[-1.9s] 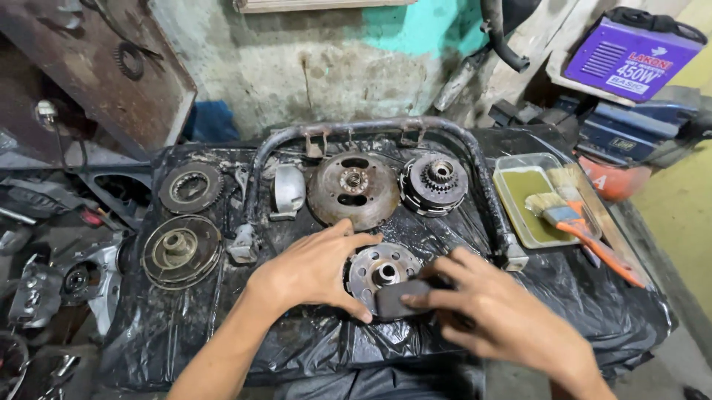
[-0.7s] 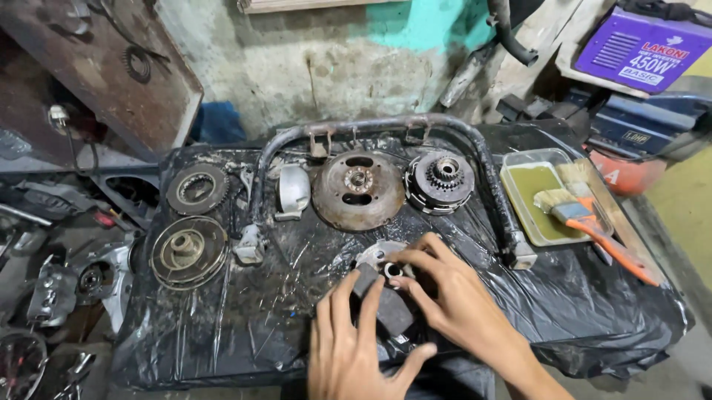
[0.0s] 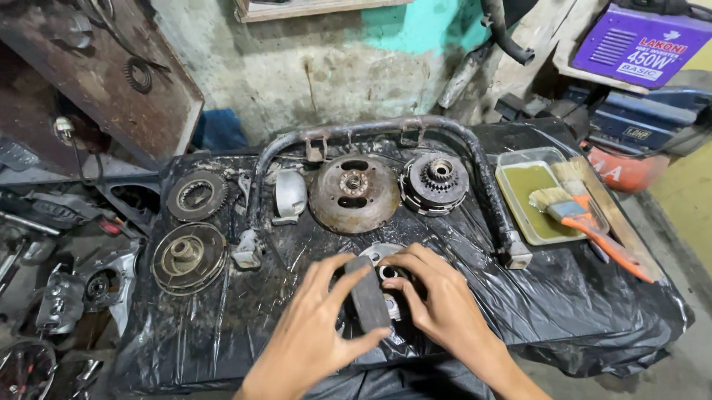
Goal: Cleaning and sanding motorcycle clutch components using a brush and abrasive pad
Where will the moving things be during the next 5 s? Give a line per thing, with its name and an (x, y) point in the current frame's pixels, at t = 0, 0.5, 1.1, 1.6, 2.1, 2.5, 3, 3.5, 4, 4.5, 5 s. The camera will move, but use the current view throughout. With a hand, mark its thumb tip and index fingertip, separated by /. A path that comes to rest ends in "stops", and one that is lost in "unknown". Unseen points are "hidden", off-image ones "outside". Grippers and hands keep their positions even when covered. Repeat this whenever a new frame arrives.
dark gray abrasive pad: (368, 296) (359, 255) (360, 281) (361, 291) (383, 308) (380, 310) (407, 298) (445, 274) (419, 274) (397, 252) (364, 258)
left hand: (389, 332)/(368, 268) (367, 292)/(374, 230) (374, 321)/(370, 260) (374, 332)/(367, 274) (419, 353)/(369, 283) (349, 314)/(360, 250) (376, 328)/(379, 273) (385, 328)/(383, 268) (386, 324)/(377, 276) (383, 318)/(381, 307) (382, 324)/(384, 316)
right hand: (388, 279)/(383, 267) (386, 282)/(379, 267) (392, 280)/(381, 268) (391, 279)/(383, 265) (394, 279)/(380, 266) (389, 347)/(382, 314) (464, 315)/(412, 299) (472, 300)/(447, 275) (419, 306)/(414, 272) (416, 281)/(405, 262) (397, 269)/(368, 259)

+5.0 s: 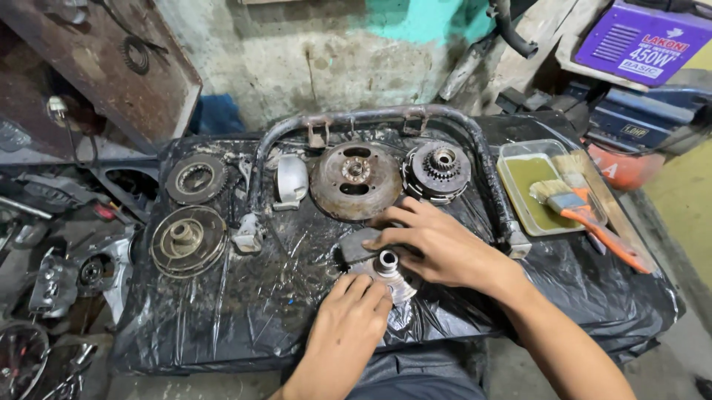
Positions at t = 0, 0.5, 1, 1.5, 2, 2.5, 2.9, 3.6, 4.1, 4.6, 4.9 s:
dark gray abrasive pad: (365, 244) (408, 243) (415, 258) (418, 269) (425, 268) (430, 262) (424, 275) (422, 281) (412, 289) (412, 295) (426, 271)
left hand: (382, 311)/(383, 302) (378, 312)/(384, 308) (380, 312)/(383, 309) (382, 313)/(383, 314) (375, 312)/(385, 307) (364, 310)/(388, 299) (368, 308)/(386, 306) (386, 325)/(371, 208) (371, 311)/(384, 230) (363, 291)/(384, 237) (364, 291)/(386, 234)
right hand: (398, 256)/(370, 245) (435, 280)/(423, 248) (417, 293)/(417, 259) (423, 314)/(425, 276) (437, 309)/(437, 282) (445, 306)/(445, 273) (437, 322)/(434, 291) (433, 316)/(426, 288) (431, 328)/(419, 294) (431, 332)/(422, 306) (443, 309)/(436, 279)

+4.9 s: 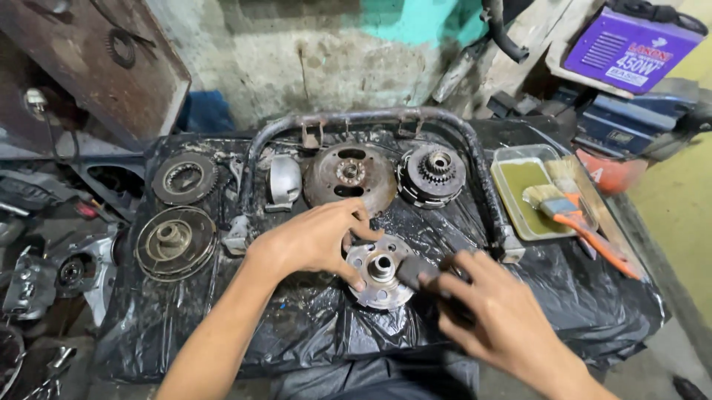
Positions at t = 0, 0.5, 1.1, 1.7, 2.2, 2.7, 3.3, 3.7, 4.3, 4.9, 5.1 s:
dark gray abrasive pad: (422, 276) (427, 266) (404, 248) (408, 249) (409, 245) (378, 241) (358, 260) (357, 263) (405, 248) (416, 278) (419, 286)
left hand: (359, 296)/(381, 237) (359, 316)/(375, 233) (359, 314)/(376, 235) (373, 305)/(363, 247) (359, 310)/(369, 301) (370, 315)/(374, 307) (373, 318)/(374, 314) (370, 315)/(374, 310) (376, 317)/(378, 316) (370, 312)/(379, 302) (371, 315)/(376, 310)
right hand: (439, 314)/(433, 284) (442, 304)/(438, 274) (408, 284)/(403, 253) (419, 282)/(410, 256) (425, 277)/(413, 253) (429, 263)/(386, 238) (408, 250)/(373, 255) (405, 246)/(370, 252) (406, 285)/(411, 264) (451, 307)/(429, 286) (457, 296)/(437, 287)

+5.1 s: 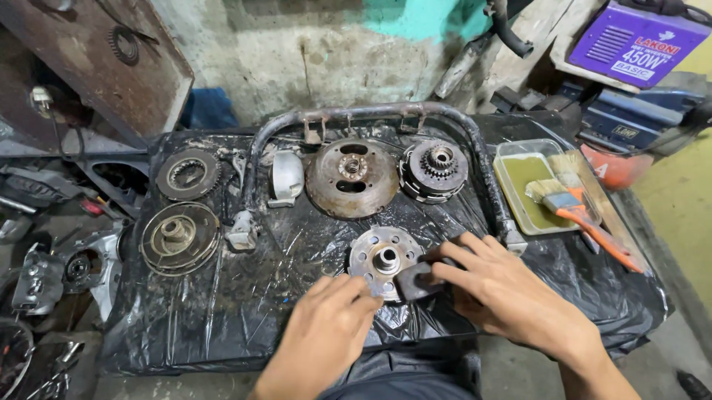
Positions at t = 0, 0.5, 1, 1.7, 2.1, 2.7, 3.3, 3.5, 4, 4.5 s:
dark gray abrasive pad: (419, 281) (403, 290) (401, 293) (392, 301) (388, 303) (427, 295) (417, 307) (433, 287) (435, 271) (412, 292)
left hand: (371, 310)/(377, 305) (376, 264)/(397, 246) (392, 258)/(407, 251) (406, 233)/(416, 245) (411, 233)/(419, 245) (411, 240)/(422, 249) (408, 247)/(410, 263) (399, 258)/(404, 270) (392, 250)/(399, 261) (378, 250)/(379, 266)
right hand: (457, 292)/(437, 282) (436, 311)/(414, 295) (402, 316)/(370, 291) (376, 315)/(370, 303) (370, 315)/(370, 309) (437, 333)/(433, 310) (429, 346)/(407, 314) (436, 327)/(416, 290) (434, 302)/(424, 272) (426, 330)/(412, 300)

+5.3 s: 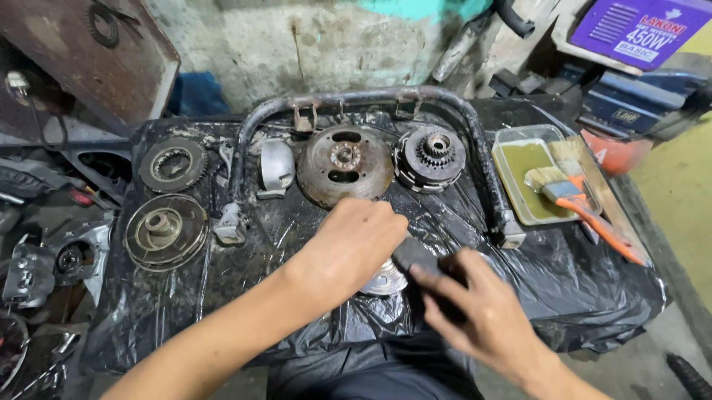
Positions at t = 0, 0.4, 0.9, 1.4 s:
dark gray abrasive pad: (418, 261) (415, 285) (404, 231) (391, 224)
left hand: (379, 235)/(379, 255) (373, 248)/(367, 248) (399, 256)/(388, 237) (393, 257)/(392, 252)
right hand: (424, 302)/(415, 265) (430, 324)/(413, 293) (421, 263)/(401, 236) (412, 259)/(389, 230)

